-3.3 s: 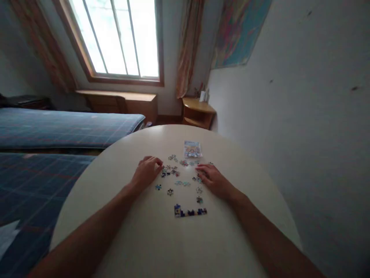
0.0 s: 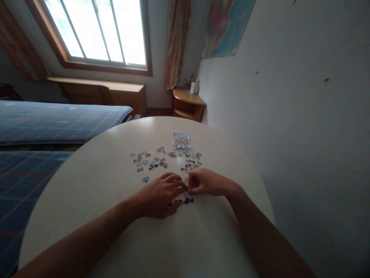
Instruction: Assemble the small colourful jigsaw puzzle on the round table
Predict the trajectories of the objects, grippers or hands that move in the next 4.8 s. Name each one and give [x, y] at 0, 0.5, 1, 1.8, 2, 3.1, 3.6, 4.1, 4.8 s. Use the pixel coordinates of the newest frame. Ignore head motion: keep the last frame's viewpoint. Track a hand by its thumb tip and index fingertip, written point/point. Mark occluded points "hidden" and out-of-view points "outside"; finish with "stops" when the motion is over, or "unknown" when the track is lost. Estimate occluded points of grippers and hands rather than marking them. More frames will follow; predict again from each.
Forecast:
left hand: [179, 202]/[190, 193] [179, 204]/[189, 195] [180, 206]/[189, 194] [180, 208]/[189, 196] [179, 208]/[190, 196] [179, 208]/[188, 196] [176, 205]/[186, 195] [150, 166]/[152, 165] [145, 162]/[147, 160]
right hand: [191, 194]/[191, 189] [193, 195]/[192, 193] [195, 195]/[193, 195] [193, 190]/[190, 190] [191, 192]/[189, 189] [187, 176]/[186, 174] [188, 185]/[190, 183] [188, 182]/[188, 180] [192, 162]/[188, 161]

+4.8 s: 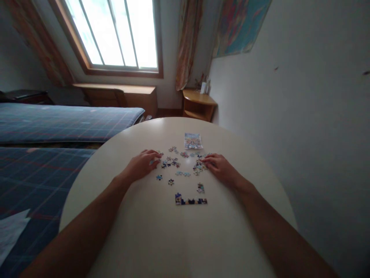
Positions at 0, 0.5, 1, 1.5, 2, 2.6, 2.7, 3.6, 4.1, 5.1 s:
bright blue jigsaw piece: [159, 178] [160, 178] [162, 176] [186, 188] [191, 197] stops
left hand: [159, 161]/[161, 159] [161, 179]/[157, 174] [161, 176]/[159, 175] [187, 184]/[188, 185] [191, 193]/[192, 193] [193, 195]/[193, 195] [192, 195]/[193, 195] [190, 198]/[192, 194] [191, 196]/[192, 196] [174, 174]/[179, 174]
right hand: [205, 163]/[200, 162] [205, 162]/[200, 161] [205, 162]/[200, 161] [198, 168]/[194, 165] [195, 204]/[188, 181] [194, 204]/[188, 181] [195, 205]/[188, 181] [195, 204]/[189, 180] [195, 204]/[189, 181] [211, 167]/[207, 168]

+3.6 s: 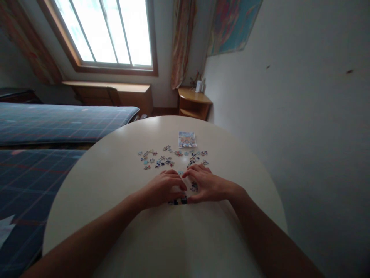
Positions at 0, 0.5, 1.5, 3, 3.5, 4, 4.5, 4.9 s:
left hand: [184, 196]/[185, 192] [184, 195]/[186, 194] [168, 173]/[173, 173] [174, 179]/[177, 171] [182, 198]/[195, 185] [186, 203]/[196, 184] stops
right hand: [189, 203]/[182, 179] [189, 203]/[183, 180] [205, 165]/[202, 166] [197, 164]/[193, 164] [197, 177]/[195, 177] [193, 170]/[191, 169] [197, 172]/[194, 170] [200, 175]/[198, 170]

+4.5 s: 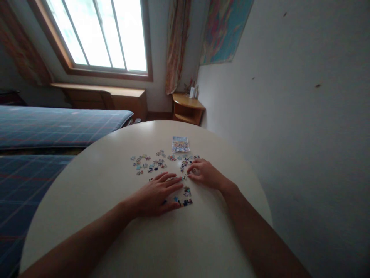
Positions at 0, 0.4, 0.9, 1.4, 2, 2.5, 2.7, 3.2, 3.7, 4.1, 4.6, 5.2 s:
left hand: [179, 207]/[186, 187] [179, 206]/[185, 188] [179, 207]/[185, 189] [181, 207]/[183, 189] [180, 204]/[186, 183] [178, 202]/[187, 183] [178, 202]/[186, 183] [178, 202]/[186, 183] [177, 200]/[184, 182] [176, 198]/[183, 181] [171, 189]/[177, 176] [158, 175]/[162, 168]
right hand: [189, 176]/[187, 174] [193, 179]/[190, 174] [193, 182]/[187, 179] [189, 184]/[187, 181] [188, 183]/[189, 181] [188, 183]/[189, 181] [189, 183]/[189, 182] [189, 183]/[189, 182] [190, 178]/[188, 179] [196, 166]/[193, 164] [188, 169]/[183, 165] [190, 169]/[186, 166]

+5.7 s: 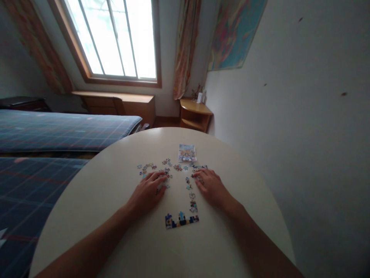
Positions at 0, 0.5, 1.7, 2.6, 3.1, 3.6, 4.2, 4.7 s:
pale patterned jigsaw piece: [168, 161] [168, 161] [169, 160] [171, 161] [176, 177] stops
left hand: [163, 186]/[168, 178] [160, 178]/[157, 167] [167, 160]/[166, 159] [170, 160]/[171, 161] [173, 175]/[177, 175] [173, 175]/[177, 175] [176, 179]/[177, 178] [176, 178]/[177, 176]
right hand: [198, 181]/[194, 177] [196, 178]/[195, 176] [196, 175]/[195, 175] [193, 173]/[192, 172] [177, 181]/[176, 176] [179, 180]/[178, 175] [182, 176]/[179, 175] [181, 179]/[176, 173]

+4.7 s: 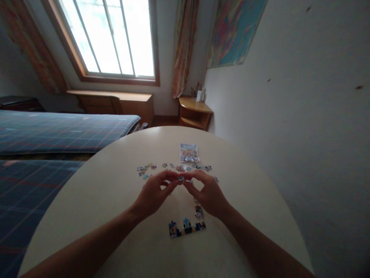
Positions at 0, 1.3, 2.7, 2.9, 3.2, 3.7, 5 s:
pale patterned jigsaw piece: [182, 181] [209, 187] [205, 185] [205, 185] hidden hidden hidden
light blue jigsaw piece: [145, 176] [145, 176] [138, 173] [142, 174] [152, 182] [164, 189] [164, 191]
left hand: [180, 181]/[180, 179] [141, 169]/[141, 171] [144, 177]/[144, 175] [145, 176]/[145, 175] [155, 181]/[155, 182] [165, 189]/[167, 190] [162, 194]/[164, 193]
right hand: [185, 182]/[179, 176] [210, 189]/[211, 188] [205, 183]/[205, 185] [205, 183]/[205, 185] [197, 179]/[196, 180] [177, 200]/[170, 194] [171, 193]/[170, 193]

